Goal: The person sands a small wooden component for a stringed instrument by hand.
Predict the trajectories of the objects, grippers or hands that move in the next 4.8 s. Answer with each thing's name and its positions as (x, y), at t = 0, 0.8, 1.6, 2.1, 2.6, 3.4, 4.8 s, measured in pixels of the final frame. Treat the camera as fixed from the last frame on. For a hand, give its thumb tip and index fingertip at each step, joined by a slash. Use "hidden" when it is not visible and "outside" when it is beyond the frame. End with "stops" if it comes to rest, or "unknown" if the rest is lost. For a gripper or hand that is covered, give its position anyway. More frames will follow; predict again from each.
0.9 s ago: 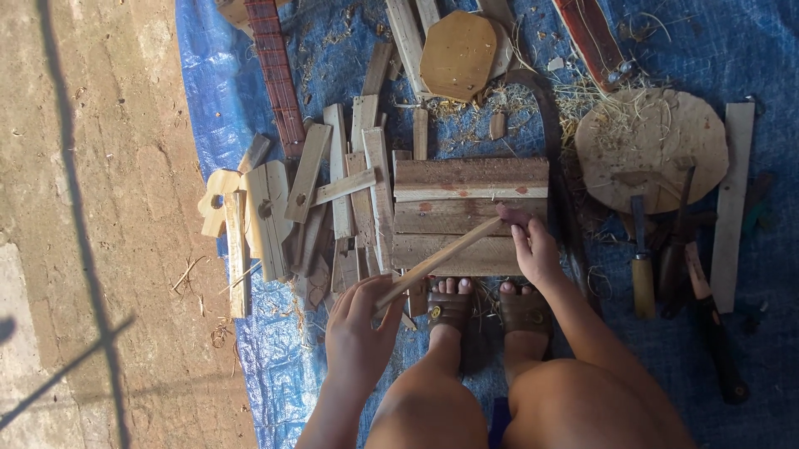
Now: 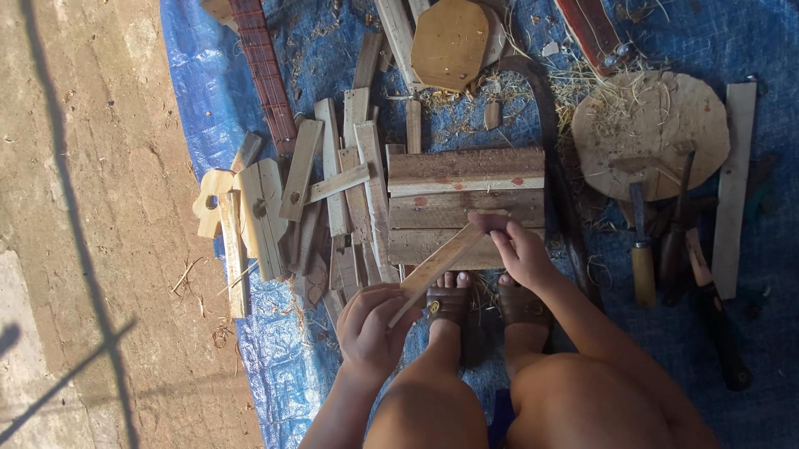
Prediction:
thin flat wooden strip: (434, 266) (433, 261) (432, 236) (429, 235) (428, 236) (431, 247) (440, 245)
small reddish-brown sandpaper piece: (489, 222) (491, 212) (473, 210) (452, 222) (453, 223) (480, 186) (485, 211)
left hand: (420, 306)/(401, 300) (414, 296)/(394, 298) (397, 295)/(384, 275) (391, 292)/(377, 270) (398, 289)/(382, 267) (408, 304)/(389, 274) (386, 305)/(403, 281)
right hand: (495, 231)/(481, 219) (492, 224)/(479, 205) (484, 224)/(473, 204) (462, 236)/(450, 216) (465, 238)/(452, 216) (488, 194)/(489, 203) (490, 221)/(480, 207)

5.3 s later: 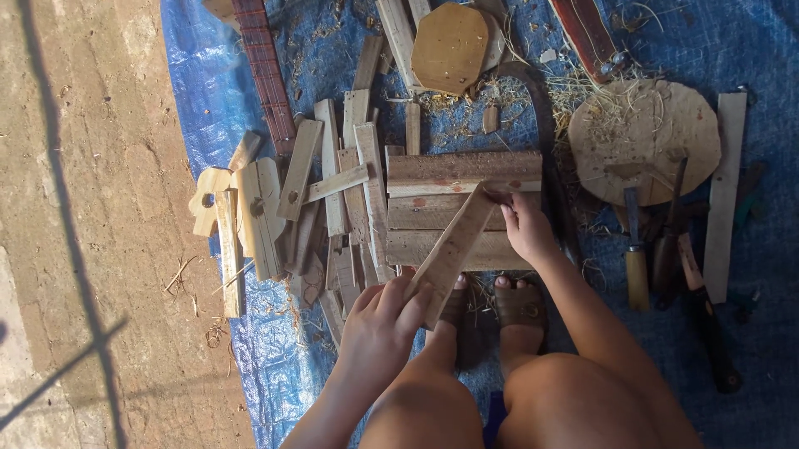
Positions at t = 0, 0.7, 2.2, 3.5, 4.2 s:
thin flat wooden strip: (449, 251) (441, 245) (434, 237) (429, 237) (438, 235)
small reddish-brown sandpaper piece: (497, 195) (473, 224) (474, 217) (485, 175) (467, 211)
left hand: (412, 305)/(426, 287) (431, 308)/(413, 278) (392, 293)/(381, 275) (390, 287)/(373, 275) (402, 284)/(389, 272)
right hand: (504, 207)/(503, 199) (477, 237)/(467, 219) (480, 229)/(474, 212) (488, 186)/(495, 194) (471, 221)/(453, 210)

